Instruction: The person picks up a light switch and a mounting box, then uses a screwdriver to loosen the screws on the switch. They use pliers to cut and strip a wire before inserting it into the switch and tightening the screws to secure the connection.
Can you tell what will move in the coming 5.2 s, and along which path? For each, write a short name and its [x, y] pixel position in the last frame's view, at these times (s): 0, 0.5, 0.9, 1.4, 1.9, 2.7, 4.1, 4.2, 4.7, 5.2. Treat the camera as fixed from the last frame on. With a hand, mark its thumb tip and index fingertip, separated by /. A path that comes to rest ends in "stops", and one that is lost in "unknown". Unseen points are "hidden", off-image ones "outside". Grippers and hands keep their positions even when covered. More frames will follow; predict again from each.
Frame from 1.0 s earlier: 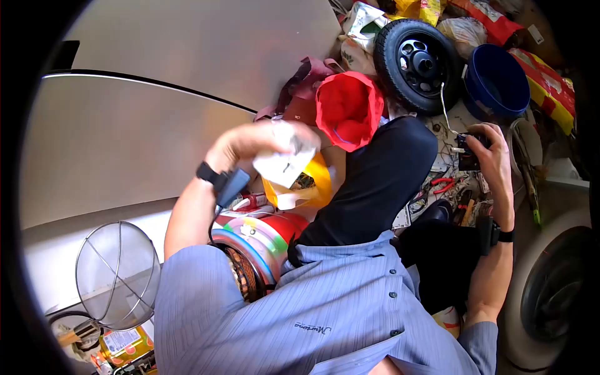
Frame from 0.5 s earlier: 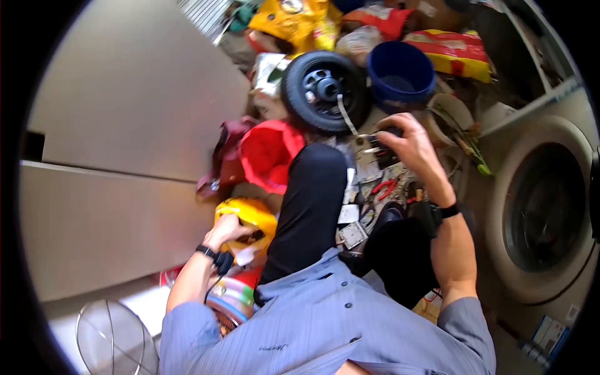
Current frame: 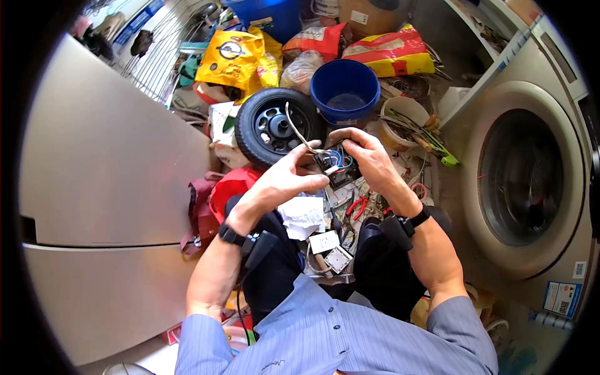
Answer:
black light switch with wires: [339, 166] [331, 155] [325, 157] [326, 158] [328, 157] [326, 154] [300, 137] [298, 136] [291, 124] [292, 126]
long black-handled screwdriver: hidden hidden hidden hidden hidden hidden [375, 132] [359, 117] [344, 138] [342, 141]
left hand: [324, 175]/[321, 142] [326, 131]/[336, 133] [306, 128]/[325, 137] [323, 151]/[334, 139] [332, 166]/[329, 138] [317, 147]/[330, 138] [303, 145]/[306, 117] [301, 145]/[299, 116] [291, 133]/[289, 108] [298, 136]/[292, 112]
right hand: [342, 140]/[331, 135] [335, 133]/[335, 128] [328, 148]/[330, 139] [332, 150]/[336, 141] [347, 141]/[347, 144] [359, 134]/[356, 142] [377, 129]/[377, 125] [386, 117]/[387, 116] [374, 140]/[384, 136] [370, 147]/[380, 143]

